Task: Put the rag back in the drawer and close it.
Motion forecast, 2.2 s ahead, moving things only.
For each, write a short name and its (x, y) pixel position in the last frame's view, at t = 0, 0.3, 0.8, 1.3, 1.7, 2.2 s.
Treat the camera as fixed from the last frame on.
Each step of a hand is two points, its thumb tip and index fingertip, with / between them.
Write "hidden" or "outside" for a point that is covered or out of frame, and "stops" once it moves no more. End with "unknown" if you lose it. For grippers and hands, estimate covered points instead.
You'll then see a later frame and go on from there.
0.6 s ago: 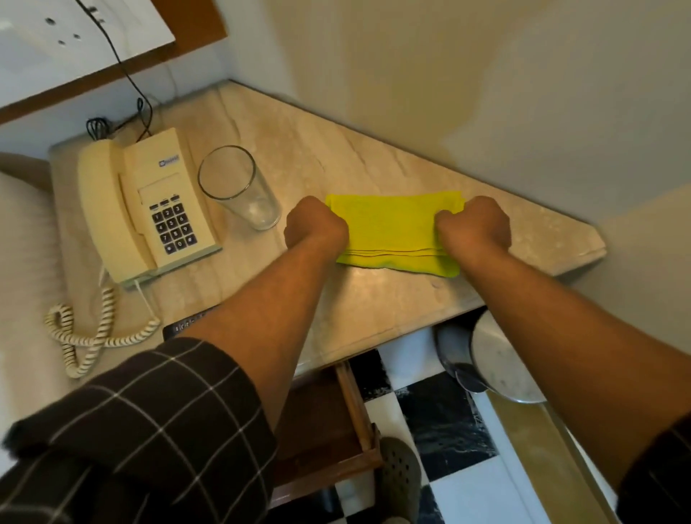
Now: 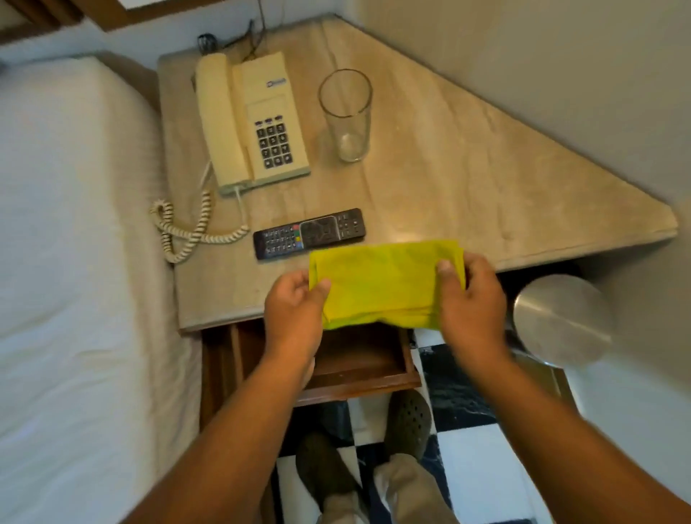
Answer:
yellow-green folded rag: (385, 284) (311, 347) stops
wooden drawer: (335, 362) (335, 362) (335, 362) (339, 348) (338, 351) (330, 319)
left hand: (325, 282)/(324, 274) (266, 349)/(268, 346) (298, 355)/(277, 334) (294, 417)/(258, 316) (294, 406)/(257, 307) (287, 347)/(240, 273)
right hand: (446, 258)/(445, 256) (354, 319)/(351, 323) (333, 334)/(363, 305) (344, 420)/(355, 314) (346, 410)/(352, 307) (344, 348)/(347, 266)

